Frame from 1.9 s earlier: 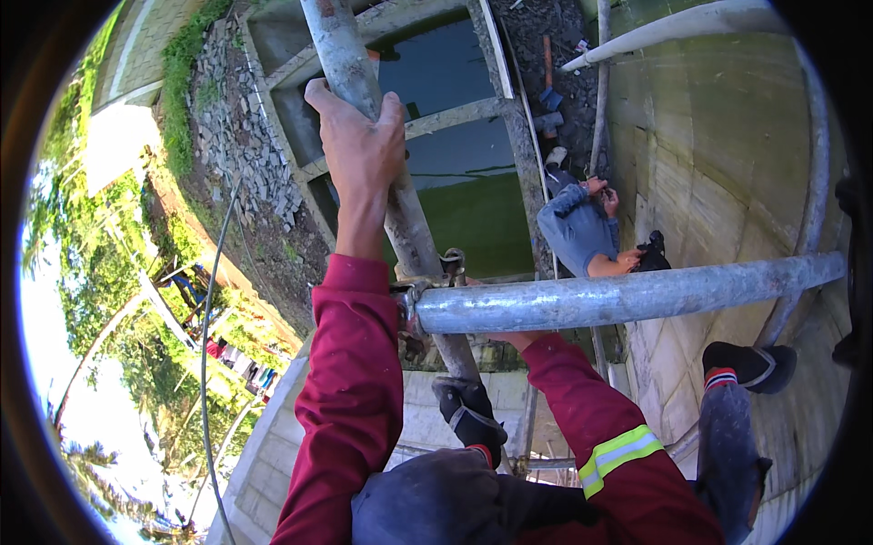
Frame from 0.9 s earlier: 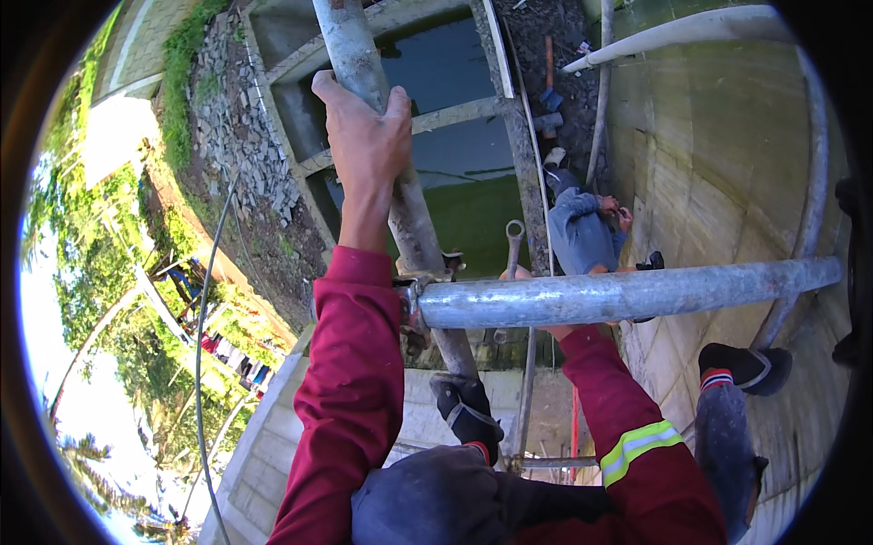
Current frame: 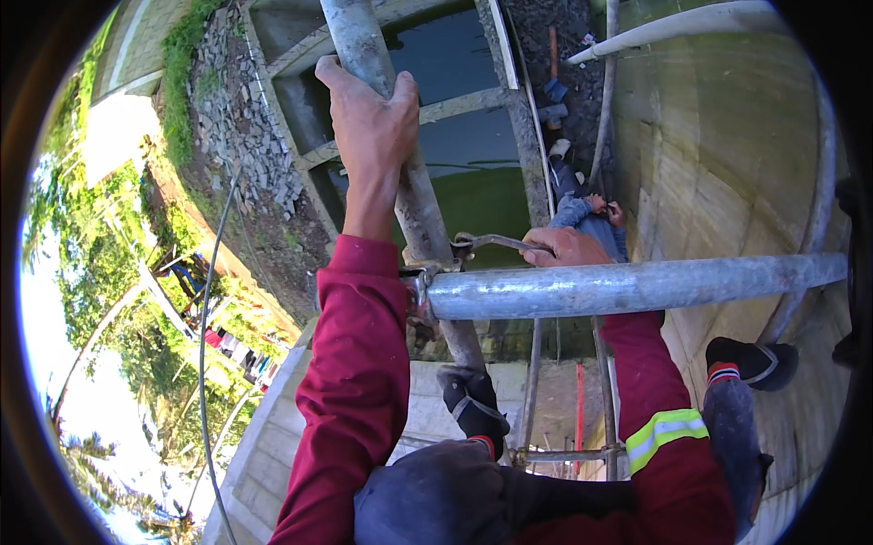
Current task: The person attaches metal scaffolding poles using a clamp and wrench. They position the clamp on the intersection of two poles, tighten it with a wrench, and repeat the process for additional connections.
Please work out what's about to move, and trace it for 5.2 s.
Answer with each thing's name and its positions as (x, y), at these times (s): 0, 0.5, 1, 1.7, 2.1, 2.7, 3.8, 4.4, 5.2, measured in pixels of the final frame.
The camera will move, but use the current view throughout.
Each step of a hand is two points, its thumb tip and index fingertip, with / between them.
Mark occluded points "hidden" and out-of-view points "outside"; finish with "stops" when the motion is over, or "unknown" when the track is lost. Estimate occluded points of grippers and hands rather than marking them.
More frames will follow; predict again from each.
metal ring wrench: (521, 247) (479, 268) (461, 264) (547, 230) (471, 264) (522, 256) (465, 257) stops
right hand: (529, 251)/(537, 250) (480, 278)/(472, 273) (464, 298)/(459, 278) (536, 242)/(546, 253) (478, 303)/(475, 268) (509, 284)/(515, 278) (460, 292)/(461, 278) (455, 300)/(456, 286) (448, 297)/(452, 288)

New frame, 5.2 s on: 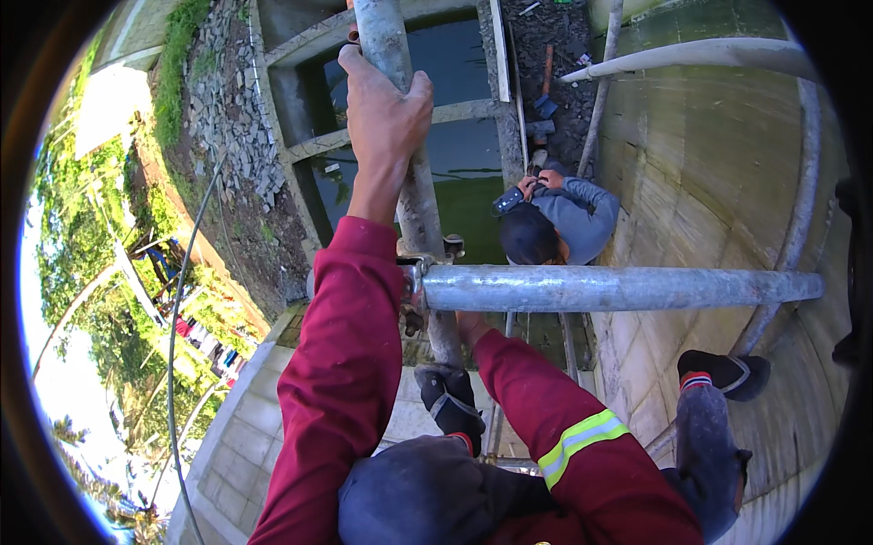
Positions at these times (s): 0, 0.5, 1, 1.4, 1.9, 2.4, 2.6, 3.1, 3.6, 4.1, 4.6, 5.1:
metal ring wrench: (452, 259) (458, 257) (492, 257) (465, 260) (458, 262) (456, 261) (460, 257) (516, 270) (621, 297) (590, 306) (526, 276) (520, 288)
brass-coloured open scaffold clamp: hidden hidden (495, 233) (495, 233) (495, 233) (495, 233) (495, 233) (495, 233) (536, 238) (546, 264) (398, 337) (377, 262)
left hand: (421, 77)/(364, 56) (423, 78)/(364, 54) (426, 75)/(369, 53) (421, 73)/(365, 55) (416, 76)/(359, 60) (420, 79)/(360, 57) (424, 76)/(363, 52) (421, 72)/(348, 55) (551, 274)/(534, 237) (554, 307)/(570, 286) (316, 347)/(337, 344) (339, 243)/(337, 232)
right hand: (428, 297)/(432, 289) (451, 296)/(454, 294) (501, 290)/(499, 297) (467, 301)/(474, 256) (456, 298)/(458, 275) (458, 304)/(460, 313) (463, 305)/(462, 309) (516, 276)/(520, 278) (601, 304)/(604, 320) (592, 326)/(594, 327) (511, 290)/(530, 259) (509, 297)/(536, 287)

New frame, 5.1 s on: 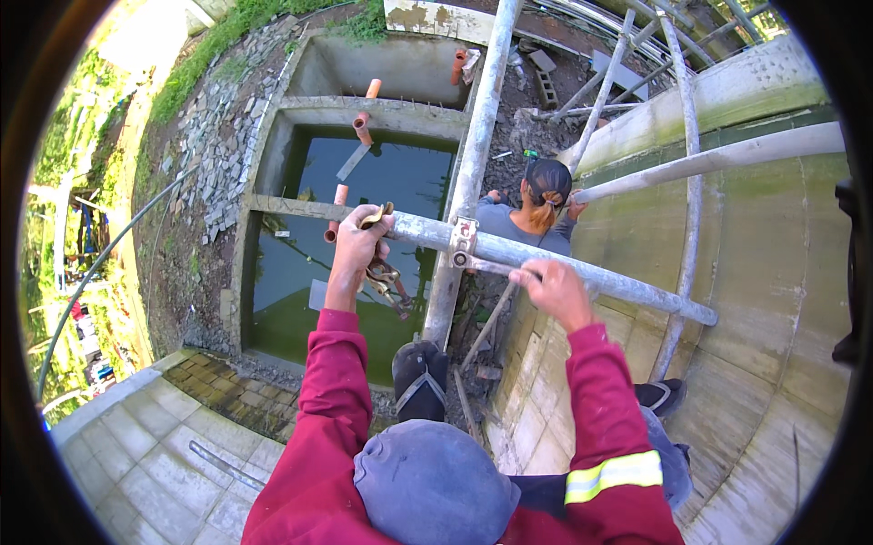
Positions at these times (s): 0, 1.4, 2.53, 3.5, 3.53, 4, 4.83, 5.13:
metal ring wrench: (516, 272) (461, 249) (506, 296) (499, 225) (500, 225) (471, 327) (510, 221) (495, 308)
brass-coloured open scaffold clamp: (382, 264) (391, 265) (391, 273) (395, 272) (396, 271) (399, 269) (400, 266) (392, 265)
right hand: (511, 272)/(522, 279) (454, 255)/(471, 258) (502, 296)/(516, 309) (499, 227)/(525, 213) (498, 226)/(524, 212) (469, 330)/(469, 348) (494, 234)/(528, 217) (478, 310)/(501, 328)

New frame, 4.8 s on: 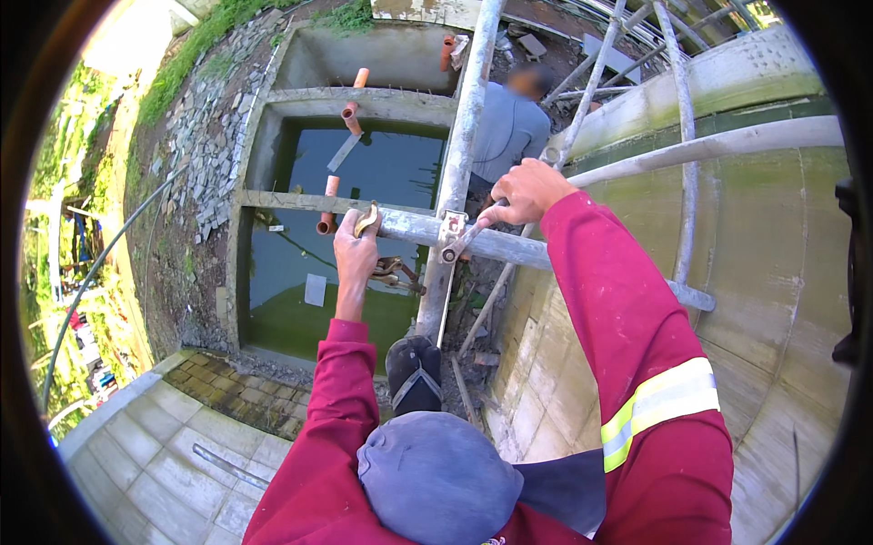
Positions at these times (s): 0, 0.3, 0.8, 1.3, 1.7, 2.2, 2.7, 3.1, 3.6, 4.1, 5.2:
metal ring wrench: (494, 211) (481, 300) (530, 287) (496, 233) (502, 243) (466, 319) (496, 223) (503, 228) (509, 226) (504, 223) (502, 303)
left hand: (373, 216)/(367, 223) (363, 216)/(358, 220) (379, 231)/(367, 224) (389, 240)/(371, 234) (386, 238)/(372, 234) (387, 234)/(374, 227) (385, 234)/(374, 225) (386, 238)/(376, 230) (385, 238)/(378, 228) (383, 231)/(369, 225) (388, 238)/(377, 230)
right hand: (478, 226)/(513, 206) (465, 304)/(488, 321) (518, 278)/(524, 306) (486, 249)/(523, 232) (487, 256)/(537, 247) (472, 321)/(463, 353) (485, 239)/(533, 223) (489, 242)/(531, 224) (503, 245)/(535, 223) (499, 236)/(531, 218) (507, 311)/(522, 336)

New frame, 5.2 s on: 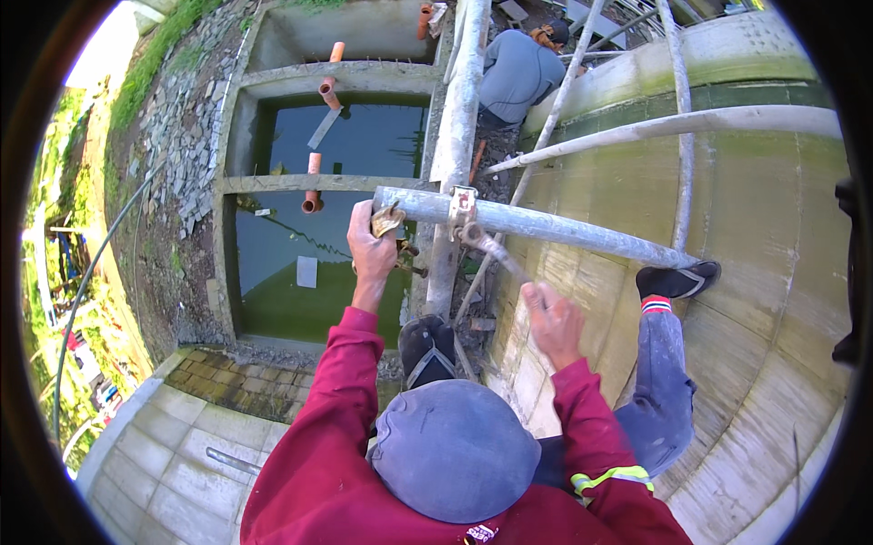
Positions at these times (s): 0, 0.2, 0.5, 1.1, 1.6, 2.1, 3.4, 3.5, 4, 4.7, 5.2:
metal ring wrench: (520, 277) (530, 234) (520, 196) (489, 299) (525, 216) (527, 234) (527, 223) (526, 241) (535, 256) (527, 242) (496, 279)
right hand: (526, 286)/(540, 309) (537, 240)/(570, 249) (520, 199)/(553, 182) (488, 312)/(505, 328) (525, 219)/(558, 211) (526, 237)/(559, 240) (526, 223)/(559, 224) (521, 247)/(552, 262) (541, 269)/(555, 292) (527, 247)/(560, 252) (495, 286)/(515, 312)

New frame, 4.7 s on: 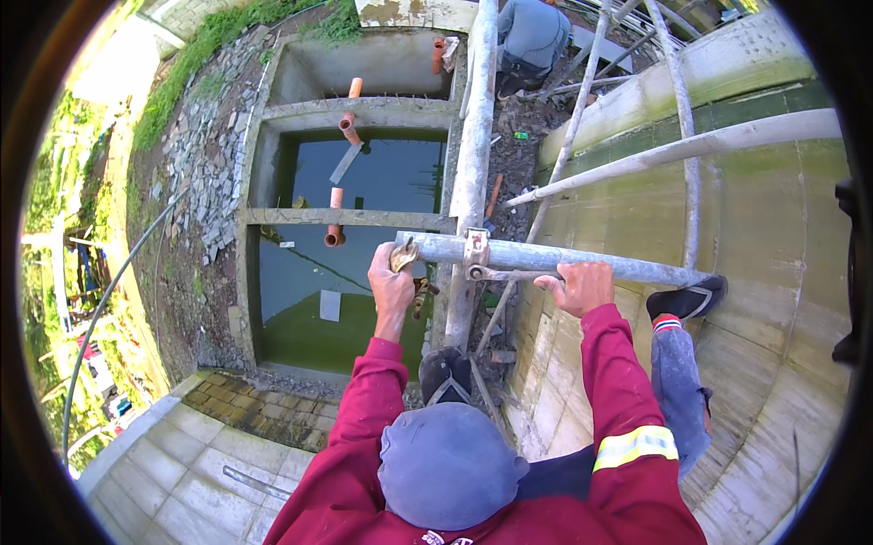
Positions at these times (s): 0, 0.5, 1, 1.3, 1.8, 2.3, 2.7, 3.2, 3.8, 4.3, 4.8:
metal ring wrench: (537, 277) (509, 312) (612, 256) (675, 244) (737, 269) (691, 277) (692, 269) (690, 279) (706, 308) (688, 298) (690, 303)
brass-coloured open scaffold clamp: (413, 274) (405, 276) (382, 274) (334, 273) (597, 268) (673, 278) (695, 284) (654, 318) (656, 277) (614, 277) (622, 283)
left hand: (411, 255)/(402, 250) (406, 249)/(396, 244) (381, 243)/(374, 238) (332, 229)/(324, 229) (613, 231)/(604, 227) (683, 252)/(676, 253) (696, 264)/(692, 269) (653, 305)/(643, 306) (648, 268)/(641, 267) (608, 267)/(601, 269) (614, 272)/(607, 276)
right hand: (537, 281)/(569, 284) (508, 319)/(527, 343) (605, 261)/(600, 268) (683, 259)/(681, 259) (729, 278)/(725, 282) (690, 284)/(685, 286) (690, 278)/(684, 279) (687, 272)/(678, 270) (703, 301)/(699, 293) (687, 309)/(681, 308) (692, 312)/(687, 311)

